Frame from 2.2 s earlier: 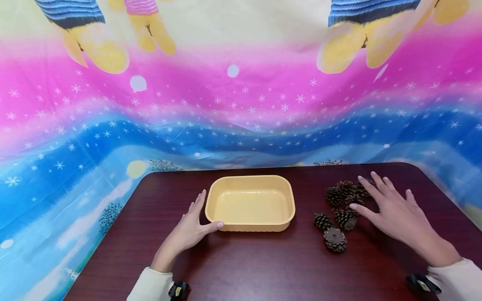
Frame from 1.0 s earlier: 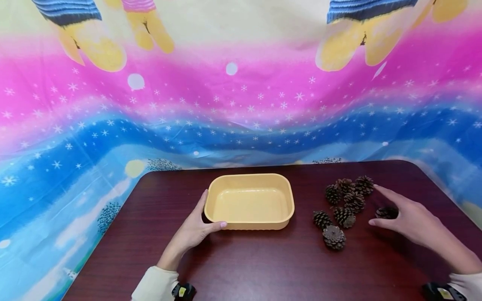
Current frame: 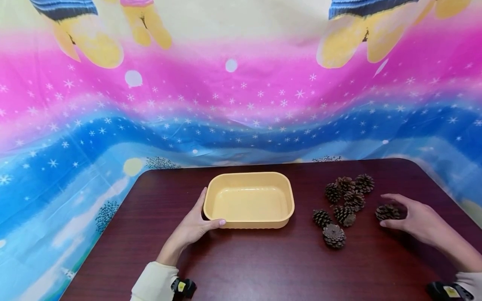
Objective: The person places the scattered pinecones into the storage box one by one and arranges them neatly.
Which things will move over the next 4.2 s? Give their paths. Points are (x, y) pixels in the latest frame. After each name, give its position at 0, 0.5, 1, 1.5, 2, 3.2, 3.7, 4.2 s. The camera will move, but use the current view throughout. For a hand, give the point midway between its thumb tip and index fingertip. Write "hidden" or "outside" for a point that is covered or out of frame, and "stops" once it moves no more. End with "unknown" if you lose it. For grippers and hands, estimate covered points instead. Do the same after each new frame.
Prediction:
brown pinecone: (388, 213) (388, 213) (387, 214) (386, 214) (383, 210) (363, 195) (340, 191) (312, 185)
right hand: (385, 209) (388, 213) (389, 213) (389, 213) (384, 209) (361, 192) (340, 190) (313, 185)

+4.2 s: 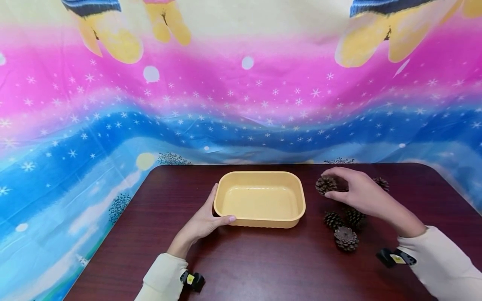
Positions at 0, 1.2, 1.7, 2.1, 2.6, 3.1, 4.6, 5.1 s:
brown pinecone: (326, 186) (277, 180) (259, 183) (250, 186) (245, 188) (241, 189) (236, 192) (234, 191)
right hand: (326, 185) (276, 181) (259, 185) (250, 189) (244, 191) (240, 192) (236, 192) (236, 191)

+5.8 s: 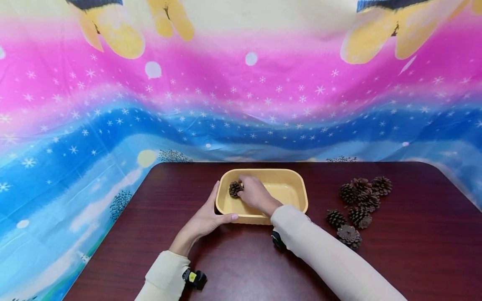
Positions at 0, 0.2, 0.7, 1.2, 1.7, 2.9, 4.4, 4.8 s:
right hand: (240, 189) (240, 189) (241, 190) (241, 187) (242, 189) (253, 189) (320, 192) (337, 196)

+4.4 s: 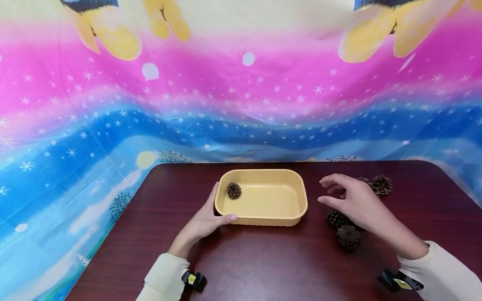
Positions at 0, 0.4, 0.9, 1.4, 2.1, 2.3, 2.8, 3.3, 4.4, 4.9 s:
brown pinecone: (358, 218) (358, 218) (358, 218) (358, 218) (358, 218) (358, 218) (358, 218) (358, 216) (361, 213) (359, 207)
right hand: (320, 192) (336, 196) (349, 202) (356, 206) (357, 208) (356, 208) (357, 210) (358, 214) (360, 211) (358, 207)

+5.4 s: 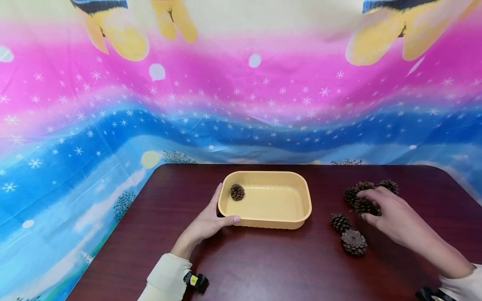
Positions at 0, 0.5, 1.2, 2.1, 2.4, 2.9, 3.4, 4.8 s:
brown pinecone: (365, 207) (362, 201) (349, 190) (315, 180) (302, 179) (286, 179) (277, 180) (259, 182)
right hand: (363, 206) (359, 199) (345, 189) (312, 178) (300, 177) (286, 176) (277, 177) (258, 180)

